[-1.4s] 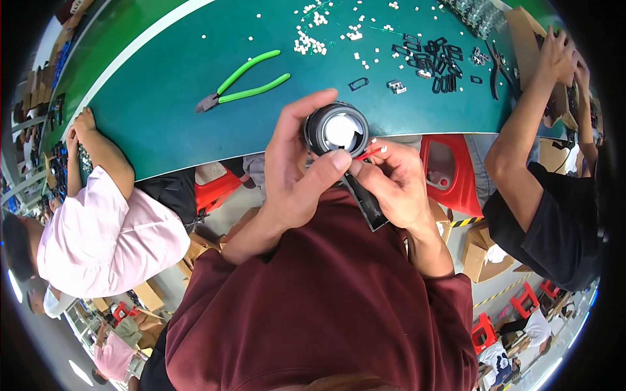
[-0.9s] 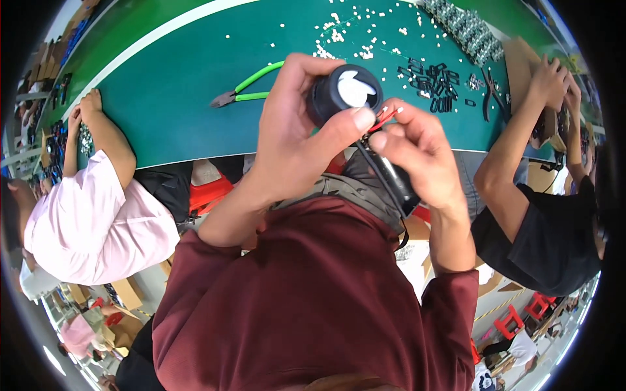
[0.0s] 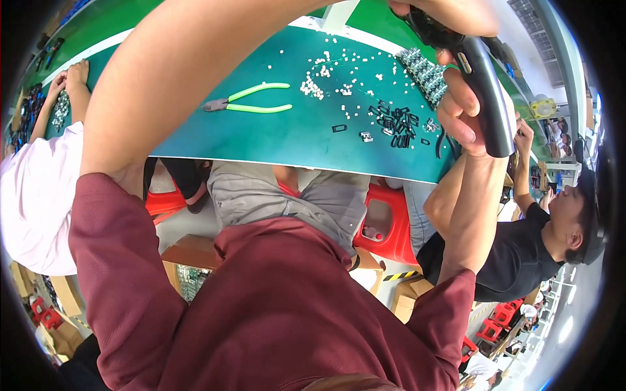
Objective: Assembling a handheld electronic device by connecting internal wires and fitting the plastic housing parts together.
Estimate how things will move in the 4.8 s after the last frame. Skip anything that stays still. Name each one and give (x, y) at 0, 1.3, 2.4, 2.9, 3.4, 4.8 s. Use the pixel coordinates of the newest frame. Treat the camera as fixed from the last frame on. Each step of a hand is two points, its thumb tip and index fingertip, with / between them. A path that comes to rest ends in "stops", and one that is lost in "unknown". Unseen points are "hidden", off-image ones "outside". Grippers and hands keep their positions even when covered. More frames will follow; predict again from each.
black handheld fan housing with red wires: (465, 54) outside outside stops
black handheld fan housing with red wires: hidden hidden (389, 6) (389, 9) (296, 115) (290, 154)
left hand: (465, 29)/(445, 23) (175, 121)/(167, 111) (161, 119)/(158, 110) (163, 121)/(159, 112) (253, 97)/(257, 67) (285, 165)/(262, 112)
right hand: (486, 62)/(431, 49) outside (409, 33)/(409, 31) (389, 22)/(405, 27) (316, 158)/(345, 150) (297, 173)/(303, 170)

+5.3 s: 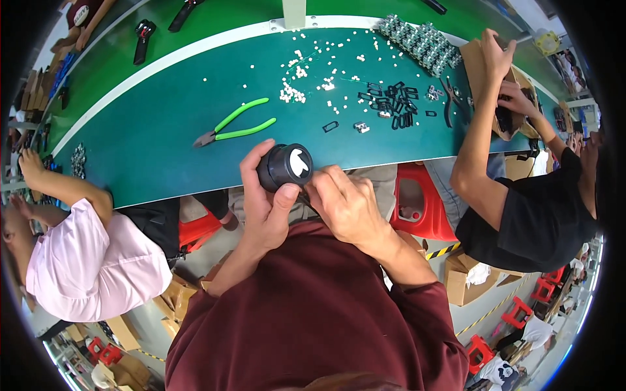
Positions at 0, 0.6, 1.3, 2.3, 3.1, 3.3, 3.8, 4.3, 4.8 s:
black handheld fan housing with red wires: (295, 173) (303, 188) (305, 207) (295, 196) (305, 187) (300, 182) (287, 173) stops
small black plastic frame piece: hidden hidden hidden hidden (410, 92) (364, 145) (320, 191) (298, 189) (302, 189)
left hand: (293, 186)/(266, 143) (288, 181)/(276, 148) (272, 204)/(291, 162) (236, 167)/(273, 157) (254, 158)/(288, 160) (257, 157)/(276, 157) (270, 156)/(260, 156) (277, 159)/(257, 157) (280, 158)/(261, 157)
right hand: (312, 191)/(315, 184) (316, 181)/(317, 174) (310, 194)/(313, 173) (422, 120)/(426, 109) (415, 94)/(416, 88) (366, 146)/(370, 135) (323, 194)/(319, 184) (308, 194)/(304, 185) (308, 193)/(312, 185)

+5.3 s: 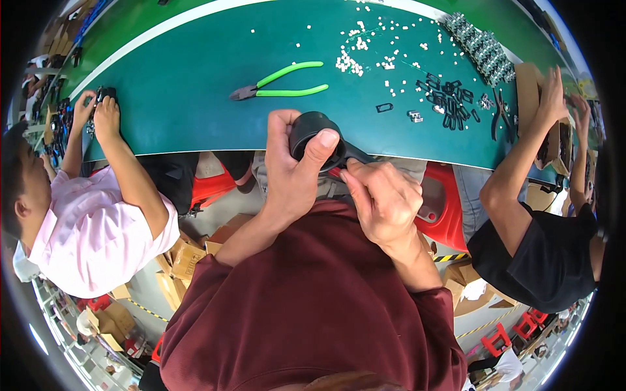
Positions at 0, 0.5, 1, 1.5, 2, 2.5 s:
black handheld fan housing with red wires: (335, 149) (335, 159) (337, 159) (340, 163) (341, 165) (343, 173)
left hand: (334, 133)/(307, 126) (341, 158)/(312, 134) (320, 133)/(313, 125) (330, 146)/(317, 131) (333, 153)/(321, 132) (337, 168)/(323, 139)
right hand: (349, 171)/(356, 167) (350, 174)/(372, 166) (347, 179)/(351, 159) (349, 184)/(354, 172) (349, 185)/(354, 169) (351, 192)/(357, 181)

